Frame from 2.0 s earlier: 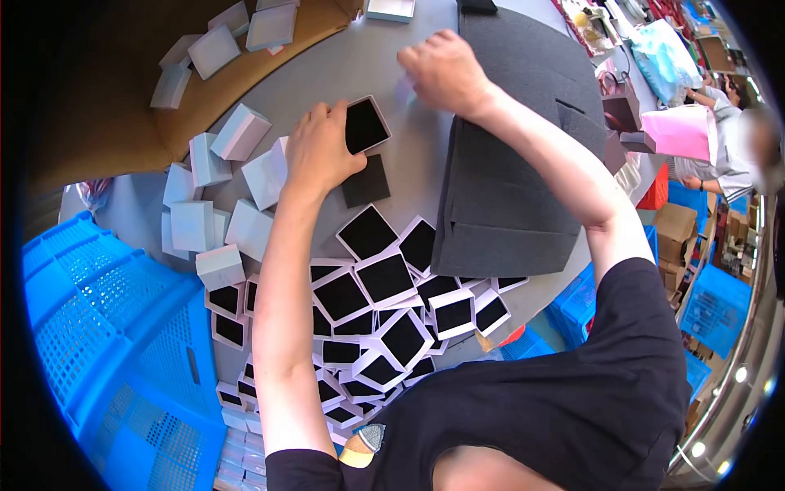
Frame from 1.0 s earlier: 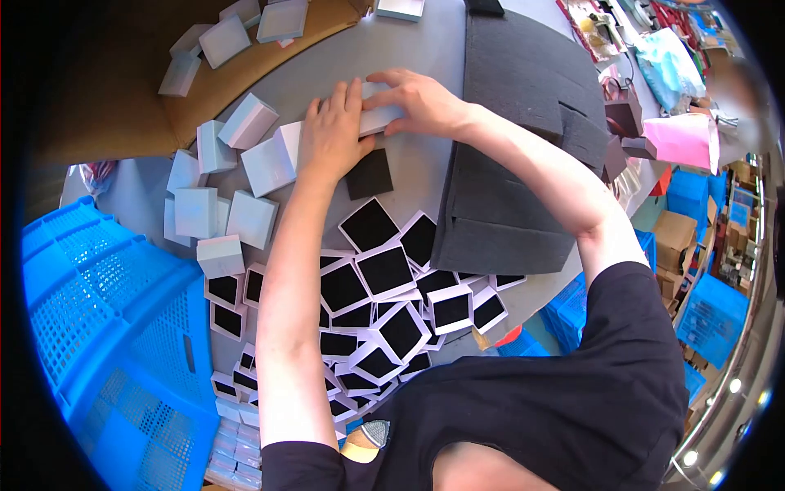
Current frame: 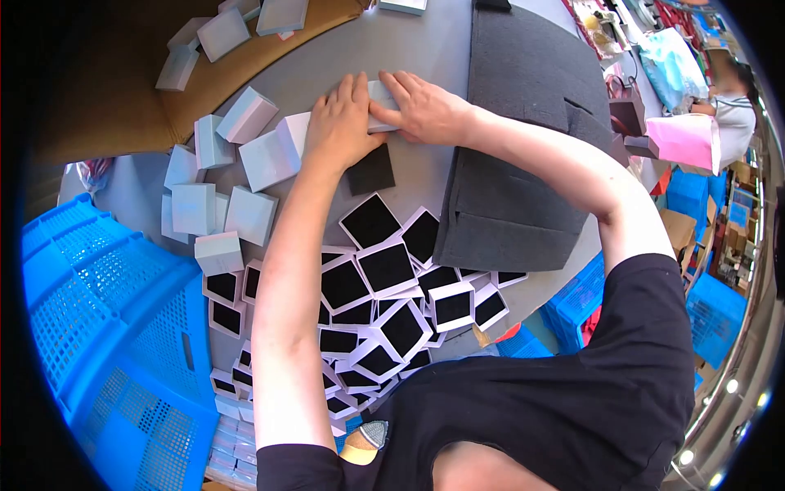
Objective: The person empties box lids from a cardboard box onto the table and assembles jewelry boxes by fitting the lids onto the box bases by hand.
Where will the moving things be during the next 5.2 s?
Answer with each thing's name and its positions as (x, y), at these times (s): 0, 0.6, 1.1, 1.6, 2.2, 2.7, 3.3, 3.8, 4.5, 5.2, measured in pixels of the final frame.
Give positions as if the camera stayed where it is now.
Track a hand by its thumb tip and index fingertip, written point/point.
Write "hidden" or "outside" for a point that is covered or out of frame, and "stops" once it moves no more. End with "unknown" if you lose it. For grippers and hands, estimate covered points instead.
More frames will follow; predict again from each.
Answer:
pale blue box lid: (381, 106) (376, 93) (346, 238) (352, 300) (360, 300) (359, 319) (368, 414) (303, 384) (282, 321) (268, 258)
pale blue box lid: (402, 5) (402, 5) (402, 5) (402, 5) (402, 5) (402, 5) (402, 5) (402, 5) outside (385, 79)
box base with black insert: (369, 222) (369, 222) (369, 222) (369, 222) (369, 222) (369, 222) (369, 222) (369, 222) (369, 222) (349, 218)
left hand: (378, 131)/(360, 72) (391, 143)/(361, 87) (369, 281)/(314, 190) (379, 336)/(317, 264) (391, 346)/(347, 284) (391, 362)/(361, 330) (395, 455)/(358, 439) (291, 418)/(290, 393) (300, 239)/(285, 207) (332, 223)/(324, 192)
right hand: (405, 120)/(367, 99) (392, 135)/(382, 53) (373, 281)/(335, 196) (385, 345)/(342, 268) (374, 332)/(354, 264) (383, 317)/(347, 309) (395, 439)/(358, 415) (400, 435)/(380, 396) (407, 16)/outside (391, 98)/(380, 59)

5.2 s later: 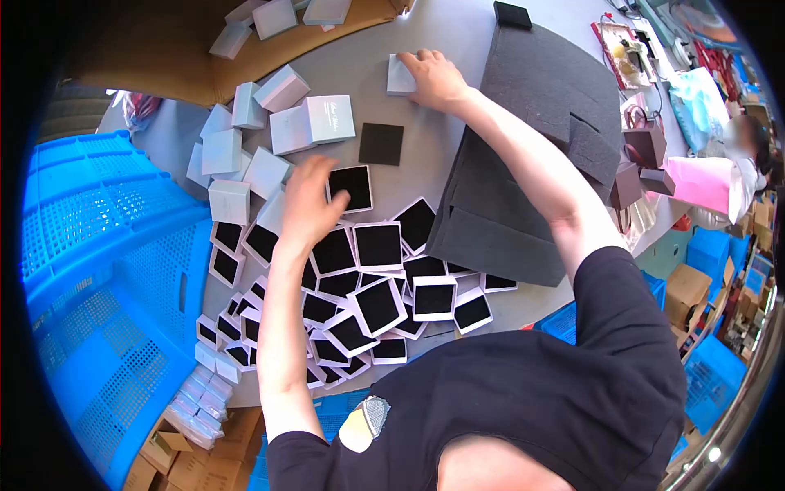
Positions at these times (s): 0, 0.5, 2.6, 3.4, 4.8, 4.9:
stack of black foam sheets: (527, 160) (527, 160) (528, 25) (505, 45) stops
small black foam square: (380, 144) (380, 144) (380, 144) (380, 133) (416, 104) (416, 104)
pale blue box lid: (404, 75) (333, 175) (365, 182) (348, 182) (372, 167) (367, 171)
box base with black insert: (350, 189) (333, 190) hidden hidden (359, 179) (355, 182)
left hand: (334, 190)/(333, 162) (347, 203)/(312, 139) (489, 20)/outside (329, 164)/(332, 126) (367, 200)/(342, 135) (367, 199)/(342, 136)
right hand: (409, 94)/(404, 59) (358, 197)/(331, 156) outside (406, 132)/(399, 116) (383, 193)/(366, 139) (379, 199)/(358, 148)

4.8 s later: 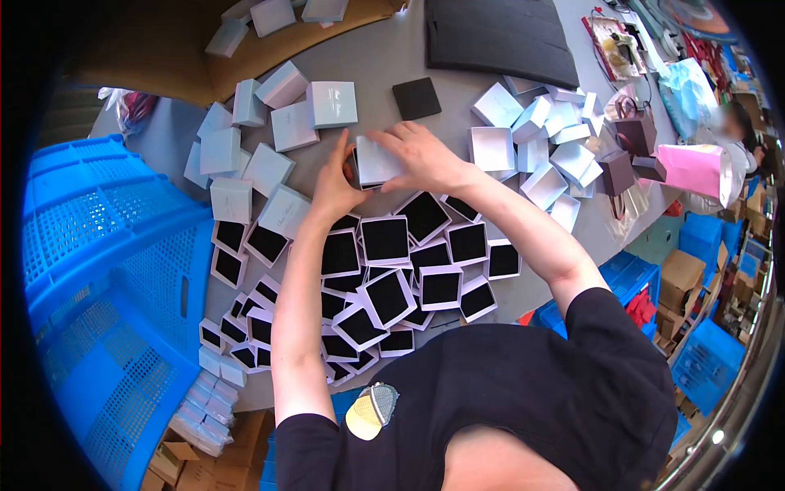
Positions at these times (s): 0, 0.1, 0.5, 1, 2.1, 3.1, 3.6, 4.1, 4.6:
pale blue box lid: (378, 161) (372, 165) (376, 170) (318, 153) stops
pale blue box lid: (492, 149) (492, 149) (492, 149) (484, 150) (418, 152) (419, 153) (408, 144) (369, 142) (369, 142)
box base with black insert: (464, 204) (464, 204) (464, 204) (464, 204) (399, 156) (401, 159) hidden hidden hidden
pale blue box lid: hidden hidden hidden hidden (503, 156) (503, 156) (503, 156) (494, 166) (451, 165)
box base with black insert: (423, 216) (423, 216) (423, 216) (423, 216) (423, 216) (423, 216) (423, 216) (434, 204) (427, 175)
left hand: (372, 193)/(345, 130) (372, 193)/(345, 131) (371, 192)/(357, 134) (374, 181)/(348, 137) (414, 177)/(389, 115) (410, 179)/(398, 118) (407, 175)/(401, 126) (426, 231)/(416, 185) (431, 188)/(419, 123)
right hand: (390, 186)/(371, 133) (385, 191)/(364, 142) (394, 193)/(366, 152) (486, 171)/(468, 134) (434, 177)/(412, 142) (441, 178)/(417, 153) (441, 176)/(424, 146) (485, 185)/(485, 153) (456, 192)/(448, 160)

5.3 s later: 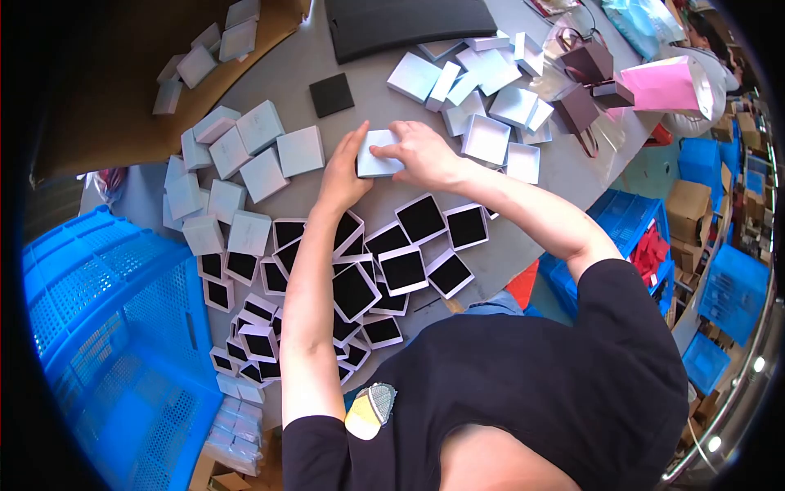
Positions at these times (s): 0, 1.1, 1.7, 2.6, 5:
large cardboard box: (166, 80) (166, 80) (145, 78) (184, 31) (168, 12)
left hand: (367, 172)/(367, 120) (380, 170)/(373, 133) (125, 143)/(108, 162) (163, 134)/(155, 121) unknown
right hand: (401, 175)/(374, 149) (404, 176)/(374, 153) outside (586, 17)/(573, 6) outside

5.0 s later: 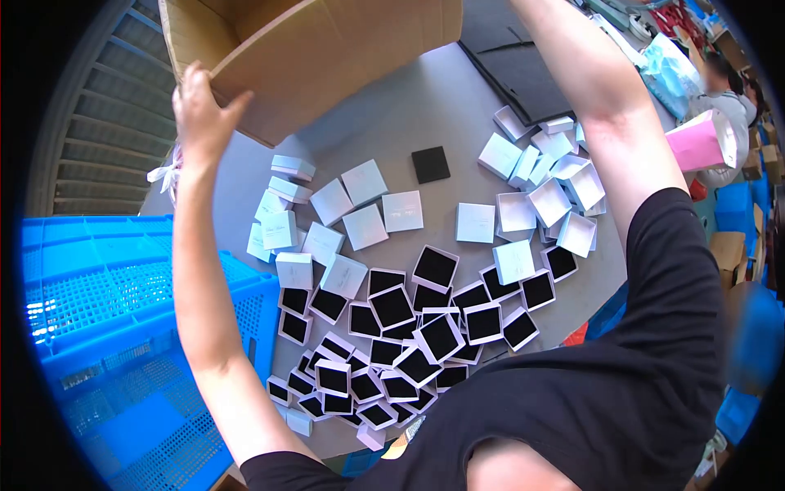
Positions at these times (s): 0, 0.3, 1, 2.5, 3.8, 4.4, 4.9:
large cardboard box: (313, 55) (315, 54) (352, 81) (352, 81) hidden hidden hidden
pale blue box lid: (577, 233) (577, 233) (577, 233) (589, 304) (606, 291) (637, 304) (637, 304)
box base with black insert: (559, 261) (559, 261) (559, 261) (555, 308) hidden hidden hidden
pale blue box lid: hidden hidden (593, 237) (593, 237) (593, 237) (576, 315) (557, 317)
box base with black insert: (519, 329) (519, 329) (519, 329) (519, 329) (516, 331) (541, 321) (539, 325)
left hand: (238, 86)/(210, 65) (226, 41)/(202, 10) (466, 371)/(467, 356) (562, 314)/(550, 286) (535, 349)/(537, 327) (545, 335)/(540, 311) (551, 328)/(527, 308)
right hand: outside (472, 51)/(461, 16) (581, 286)/(580, 281) (588, 308)/(577, 292) (598, 289)/(588, 280) (579, 298)/(567, 290) (563, 326)/(550, 315)

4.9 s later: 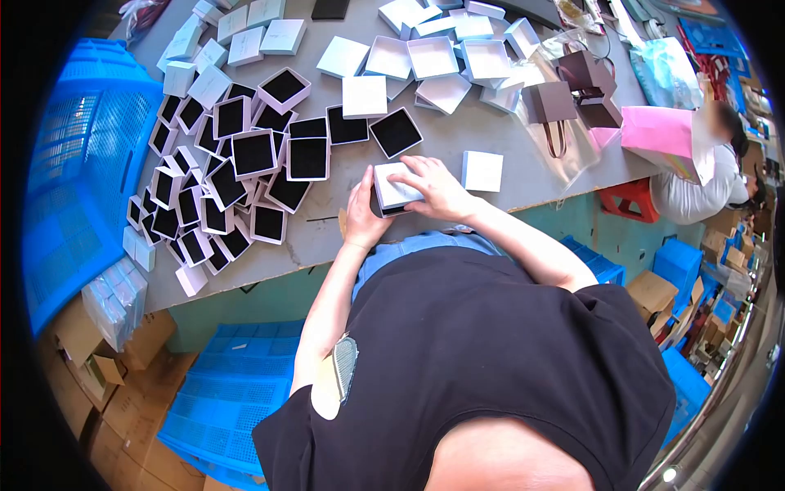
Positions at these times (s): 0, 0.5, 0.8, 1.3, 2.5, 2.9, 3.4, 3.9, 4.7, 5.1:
pale blue box lid: (396, 184) (395, 195) (449, 171) stops
pale blue box lid: (443, 92) (443, 92) (443, 92) (396, 154) (378, 191) (379, 190) (379, 187) (439, 158) stops
box base with black insert: (396, 133) (396, 133) (401, 131) (387, 190) (366, 198) (367, 197) (367, 197) hidden hidden hidden
pale blue box lid: (432, 58) (432, 58) (432, 58) (432, 58) (432, 58) (432, 58) (432, 58) (431, 84) (386, 178) (385, 180)
box base with black insert: (308, 158) (308, 158) (308, 158) (308, 158) (308, 158) (308, 158) (308, 158) (303, 160) (376, 197) (373, 195)
left hand: (398, 212)/(368, 166) (396, 213)/(371, 167) (400, 165)/(393, 139) (389, 203)/(373, 167) (388, 205)/(350, 163) (387, 205)/(353, 164) (388, 214)/(357, 164) (319, 179)/(305, 164) (383, 206)/(350, 163) (381, 205)/(351, 163)
right hand: (409, 208)/(390, 179) (415, 214)/(392, 194) (452, 163)/(449, 140) (419, 150)/(407, 132) (399, 197)/(374, 181) (399, 196)/(374, 179) (392, 197)/(376, 179) (437, 129)/(430, 109) (378, 167)/(368, 147) (400, 198)/(368, 173)

